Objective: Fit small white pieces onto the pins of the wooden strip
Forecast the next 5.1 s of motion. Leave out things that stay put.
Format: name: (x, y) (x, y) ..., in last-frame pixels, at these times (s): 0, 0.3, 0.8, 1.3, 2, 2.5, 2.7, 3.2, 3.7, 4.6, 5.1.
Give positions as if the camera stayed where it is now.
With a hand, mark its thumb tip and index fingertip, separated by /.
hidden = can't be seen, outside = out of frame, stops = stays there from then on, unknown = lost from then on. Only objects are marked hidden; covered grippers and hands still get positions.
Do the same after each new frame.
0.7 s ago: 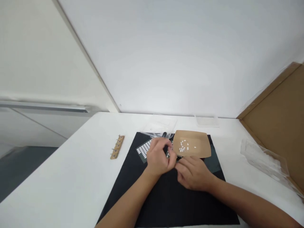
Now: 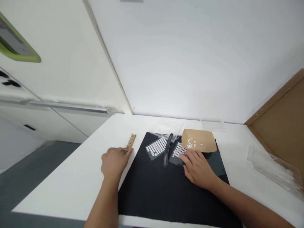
wooden strip with metal pins: (130, 144) (130, 142) (197, 162) (204, 167) (206, 175) (203, 173) stops
left hand: (132, 147)/(127, 151) (128, 147)/(124, 150) (190, 163)/(188, 162) (198, 170)/(197, 165) (199, 179)/(199, 174) (198, 179)/(196, 169) (198, 179)/(196, 169) (198, 177)/(198, 172) stops
right hand: (186, 165)/(180, 155) (197, 154)/(194, 144) (222, 143)/(232, 136) (213, 144)/(212, 137) (203, 156)/(201, 155) (207, 159)/(201, 158) (207, 158)/(203, 155) (218, 153)/(214, 153) (217, 169)/(216, 170) (215, 176)/(213, 174) (215, 175)/(215, 174)

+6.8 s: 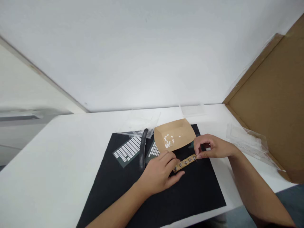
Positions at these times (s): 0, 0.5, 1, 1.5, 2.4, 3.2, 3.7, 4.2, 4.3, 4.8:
small metal pin: (195, 157) (178, 163) (179, 159) (177, 160) (175, 156) (174, 157) (174, 156) stops
left hand: (182, 171)/(181, 164) (179, 165)/(181, 164) (177, 161)/(180, 162) (176, 162)/(180, 163) (173, 158)/(176, 160) (174, 160)/(177, 160) (173, 159)/(177, 160) (174, 159)/(177, 159) (174, 160)/(177, 159) (171, 159)/(176, 157)
right hand: (198, 160)/(198, 157) (180, 165)/(182, 164) (184, 155)/(180, 162) (183, 159)/(183, 161) (183, 160)/(185, 164) (188, 147)/(191, 147) (189, 139)/(192, 139) (187, 138)/(188, 134) (187, 138)/(189, 133) (188, 137)/(183, 136)

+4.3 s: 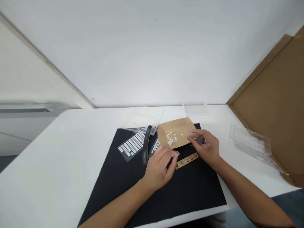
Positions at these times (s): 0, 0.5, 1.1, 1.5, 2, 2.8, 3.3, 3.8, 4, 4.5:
small metal pin: (176, 153) (177, 151) (177, 152) (178, 156) (184, 161) (182, 158) (179, 154) (180, 158) (180, 160) (193, 151)
left hand: (176, 156)/(179, 156) (174, 155)/(179, 153) (174, 156)/(179, 153) (177, 158)/(182, 155) (180, 162)/(186, 159) (180, 160)/(186, 155) (178, 157)/(181, 155) (179, 161)/(179, 160) (181, 162)/(179, 163) (185, 166)/(186, 161)
right hand: (190, 136)/(192, 131) (191, 135)/(186, 134) (189, 135)/(191, 138) (189, 138)/(192, 141) (186, 146)/(188, 148) (190, 135)/(188, 137) (187, 143)/(184, 142) (180, 159)/(178, 155) (181, 161)/(180, 159) (196, 154)/(195, 153)

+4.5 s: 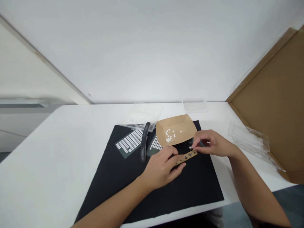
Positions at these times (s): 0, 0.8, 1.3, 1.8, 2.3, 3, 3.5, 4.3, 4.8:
wooden strip with metal pins: (185, 157) (186, 157) (186, 157) (184, 158) (185, 157) (184, 160) (181, 162) (181, 161) (180, 160)
brown paper tray: (177, 130) (177, 130) (177, 130) (177, 130) (177, 130) (177, 130) (174, 127) (173, 121) (173, 121)
small metal pin: (191, 148) (196, 153) (195, 152) (193, 153) (193, 151) (189, 157) stops
left hand: (183, 163)/(184, 158) (182, 166)/(182, 156) (180, 163)/(181, 157) (180, 164)/(181, 158) (180, 163)/(180, 159) (175, 155)/(173, 153) (155, 141)/(159, 140) (152, 149)/(152, 146) (151, 149)/(148, 152)
right hand: (194, 151)/(193, 150) (198, 156)/(196, 156) (203, 159)/(199, 160) (196, 157)/(193, 156) (194, 154)/(195, 153) (196, 163)/(193, 157) (195, 167)/(192, 158) (193, 163)/(192, 155) (195, 164)/(193, 153)

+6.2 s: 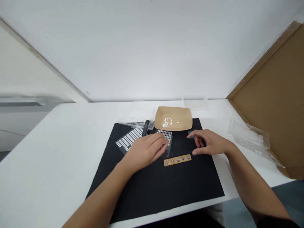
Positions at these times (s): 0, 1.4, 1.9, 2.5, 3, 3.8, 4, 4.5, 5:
wooden strip with metal pins: (178, 160) (178, 160) (182, 158) (185, 157) (183, 159) stops
left hand: (165, 145)/(168, 143) (179, 153)/(182, 154) (189, 161)/(190, 151) (189, 157)/(189, 155) stops
right hand: (192, 157)/(187, 139) (184, 154)/(184, 153) (195, 155)/(194, 155) (194, 156)/(193, 157) (194, 155)/(193, 157) (194, 156)/(193, 157) (194, 156)/(193, 158) (194, 157)/(192, 158) (193, 156)/(196, 160)

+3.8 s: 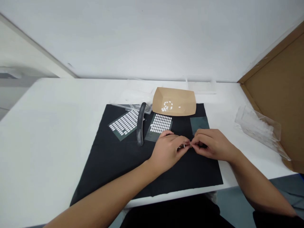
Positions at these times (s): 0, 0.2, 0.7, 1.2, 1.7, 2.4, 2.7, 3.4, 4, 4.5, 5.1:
left hand: (188, 144)/(188, 144) (188, 144)/(189, 144) (188, 145)/(188, 145) (187, 145)/(188, 144) (188, 145)/(188, 145) (188, 145)/(187, 145) (187, 148)/(186, 145) (184, 149)/(181, 146) (183, 146)/(183, 148) stops

